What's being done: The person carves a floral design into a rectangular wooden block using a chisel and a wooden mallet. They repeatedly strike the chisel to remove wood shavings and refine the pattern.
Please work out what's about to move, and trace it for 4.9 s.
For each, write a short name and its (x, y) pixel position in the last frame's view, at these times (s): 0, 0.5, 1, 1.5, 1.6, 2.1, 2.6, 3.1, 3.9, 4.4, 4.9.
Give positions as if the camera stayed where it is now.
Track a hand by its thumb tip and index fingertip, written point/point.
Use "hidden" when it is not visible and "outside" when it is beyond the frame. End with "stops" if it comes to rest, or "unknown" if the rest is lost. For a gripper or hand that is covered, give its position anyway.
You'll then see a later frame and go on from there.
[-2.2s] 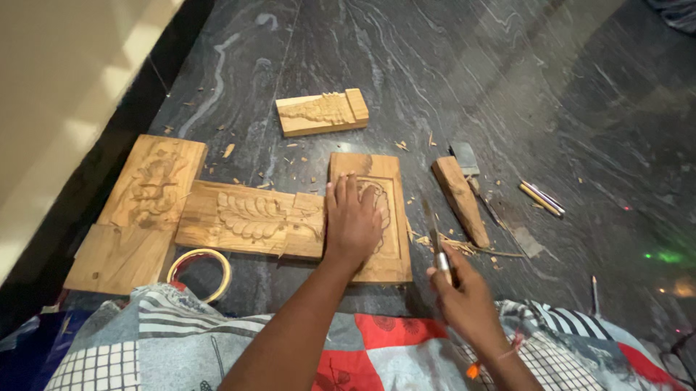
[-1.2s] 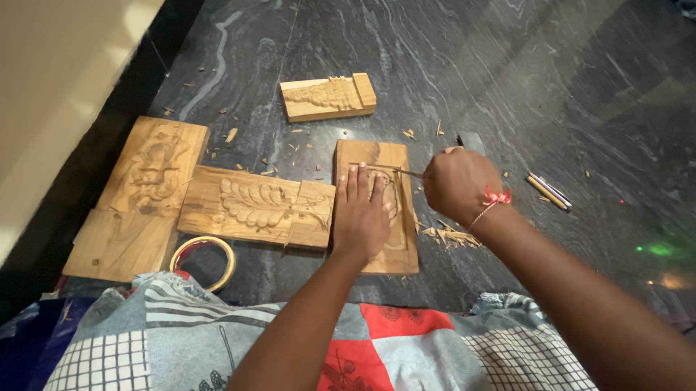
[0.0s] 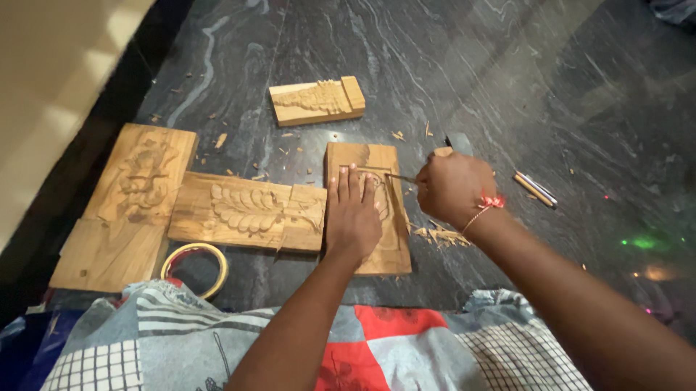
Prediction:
chisel with wooden handle: (418, 181) (432, 235) (446, 258) (423, 262) (430, 258) (287, 131) (296, 138) (242, 115) (344, 163) (389, 190) (442, 261)
wooden block with framed floral outline: (370, 209) (370, 209) (370, 209) (370, 209) (370, 209) (370, 209) (363, 216) (364, 219) stops
left hand: (377, 206)/(368, 174) (376, 205)/(369, 174) (424, 216)/(421, 221) (412, 280)/(430, 249) (415, 281)/(437, 250) (311, 125)/(306, 126) (322, 127)/(310, 127) (240, 102)/(242, 99) (357, 160)/(346, 133) (393, 201)/(409, 166) (430, 280)/(458, 249)
right hand: (428, 187)/(423, 185) (450, 257)/(446, 255) (434, 273)/(428, 268) (423, 287)/(429, 252) (435, 279)/(449, 248) (392, 265)/(403, 229) (377, 285)/(381, 255) (378, 291)/(378, 258) (381, 294)/(379, 260) (385, 276)/(384, 260) (445, 281)/(438, 234)

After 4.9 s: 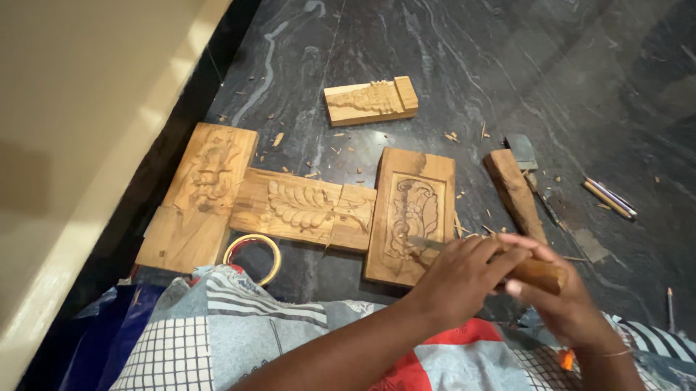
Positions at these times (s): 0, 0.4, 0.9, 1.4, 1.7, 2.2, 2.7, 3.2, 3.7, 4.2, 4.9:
chisel with wooden handle: (502, 264) (433, 157) (421, 157) (432, 169) (452, 193) (451, 192) (448, 196) (455, 191) (452, 197) (451, 193) (447, 193)
wooden mallet: (515, 195) (515, 195) (519, 226) (526, 276) (515, 264) (522, 184) (526, 174) (512, 176) (541, 165) (553, 159) (522, 182)
left hand: (488, 282)/(522, 252) (441, 168)/(444, 139) (430, 166)/(428, 133) (437, 182)/(440, 144) (450, 207)/(466, 173) (447, 207)/(460, 176) (444, 209)/(463, 182) (447, 208)/(455, 177) (450, 210)/(464, 182) stops
right hand: (506, 284)/(499, 236) (560, 197)/(561, 182) (514, 233)/(522, 233) (530, 263)/(499, 254) (509, 254)/(498, 261) (501, 202)/(531, 156) (514, 196)/(551, 143) (510, 203)/(537, 157) (536, 187)/(561, 141) (547, 183)/(575, 135) (528, 213)/(557, 159)

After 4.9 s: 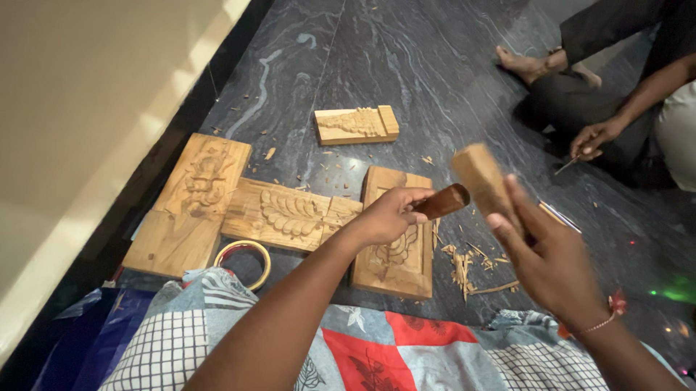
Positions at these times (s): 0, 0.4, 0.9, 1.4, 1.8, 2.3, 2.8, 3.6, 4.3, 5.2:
chisel with wooden handle: (426, 207) (425, 207) (420, 184) (414, 180) (420, 196) (413, 200) (409, 203) stops
wooden mallet: (492, 195) (515, 189) (504, 192) (494, 171) (477, 187) (466, 190) (461, 190) (473, 185) (464, 191) (458, 187)
left hand: (427, 219)/(441, 195) (425, 217)/(439, 193) (421, 197)/(430, 174) (420, 193)/(416, 157) (428, 214)/(424, 179) (423, 215)/(414, 183) (420, 217)/(411, 185) (422, 224)/(416, 189) (418, 226)/(417, 191) (423, 221)/(416, 186)
right hand: (496, 221)/(518, 178) (493, 216)/(520, 167) (508, 216)/(514, 182) (496, 207)/(515, 152) (475, 219)/(498, 166) (467, 222)/(488, 174) (462, 225)/(478, 170) (474, 218)/(490, 166) (461, 222)/(481, 176) (451, 219)/(470, 171)

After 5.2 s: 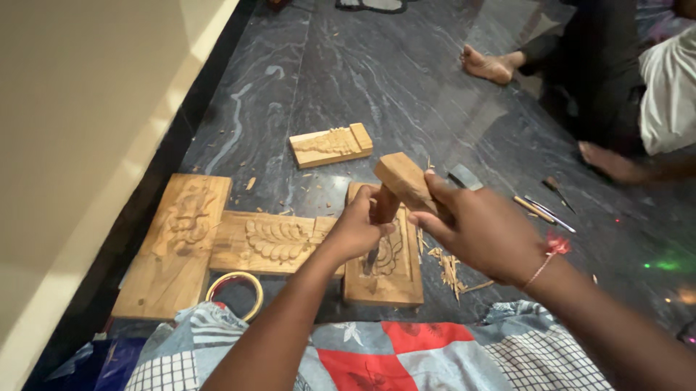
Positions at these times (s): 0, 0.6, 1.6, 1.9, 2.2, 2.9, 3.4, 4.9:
chisel with wooden handle: (383, 214) (387, 211) (401, 209) (409, 213) (413, 219) (433, 248) (426, 244) (414, 229)
wooden mallet: (413, 189) (440, 204) (438, 268) (436, 264) (436, 267) (446, 290) (442, 308) (534, 207)
left hand: (395, 226)/(384, 194) (396, 226)/(393, 195) (411, 224)/(412, 198) (414, 229)/(417, 201) (417, 236)/(422, 210) (442, 255)/(443, 223) (437, 254)/(437, 224) (433, 233)/(423, 209)
right hand: (410, 220)/(423, 173) (444, 225)/(447, 191) (434, 271)/(440, 251) (434, 270)/(440, 251) (433, 270)/(439, 251) (436, 273)/(434, 262) (431, 270)/(426, 266) (522, 236)/(527, 210)

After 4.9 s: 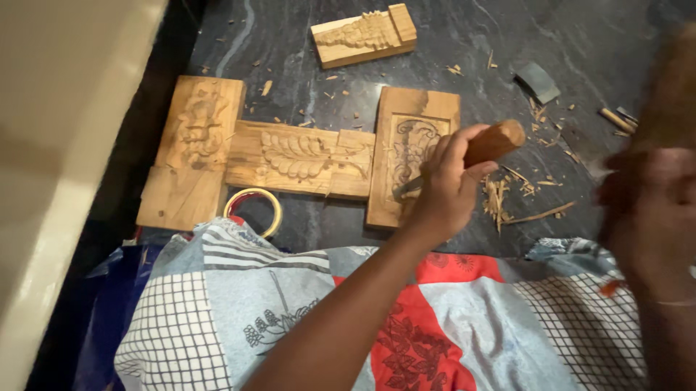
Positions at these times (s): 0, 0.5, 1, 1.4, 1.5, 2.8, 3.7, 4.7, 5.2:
chisel with wooden handle: (468, 155) (472, 157) (467, 158) (473, 160) (472, 164) (429, 119) (453, 149) (453, 134) (445, 131)
wooden mallet: (663, 130) (613, 144) (621, 140) (560, 153) (590, 142) (572, 140) (583, 125) (582, 174) (515, 103)
left hand: (495, 161)/(484, 127) (498, 163)/(489, 128) (497, 162)/(487, 128) (499, 169)/(492, 133) (503, 171)/(496, 135) (441, 120)/(440, 87) (478, 159)/(479, 127) (472, 139)/(467, 108) (468, 130)/(468, 107)
right hand: (629, 173)/(647, 134) (609, 191)/(603, 177) (616, 179)/(629, 125) (573, 188)/(591, 138) (579, 186)/(594, 139) (580, 187)/(604, 119) (575, 168)/(589, 118) (574, 201)/(602, 143) (517, 150)/(555, 73)

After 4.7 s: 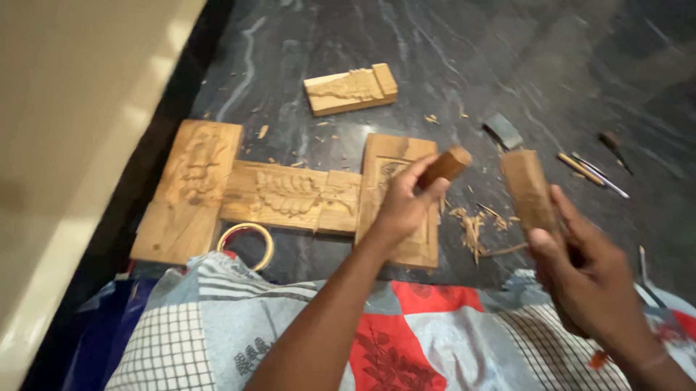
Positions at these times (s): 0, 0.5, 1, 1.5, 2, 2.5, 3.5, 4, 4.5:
chisel with wooden handle: (431, 177) (424, 174) (427, 152) (419, 152) (403, 124) (421, 127) (434, 134) stops
wooden mallet: (535, 212) (475, 156) (468, 132) (469, 126) (495, 126) (495, 134) (500, 122) (510, 116) (504, 121)
left hand: (447, 182)/(441, 156) (442, 174)/(442, 155) (439, 159)/(440, 146) (434, 156)/(435, 133) (413, 134)/(404, 97) (426, 140)/(430, 101) (440, 149)/(437, 112) stops
right hand: (530, 234)/(548, 187) (479, 192)/(503, 134) (474, 156)/(492, 126) (467, 159)/(491, 108) (488, 152)/(509, 124) (492, 155)/(508, 130) (492, 149)/(516, 115) (499, 141)/(522, 108) (497, 145)/(520, 114)

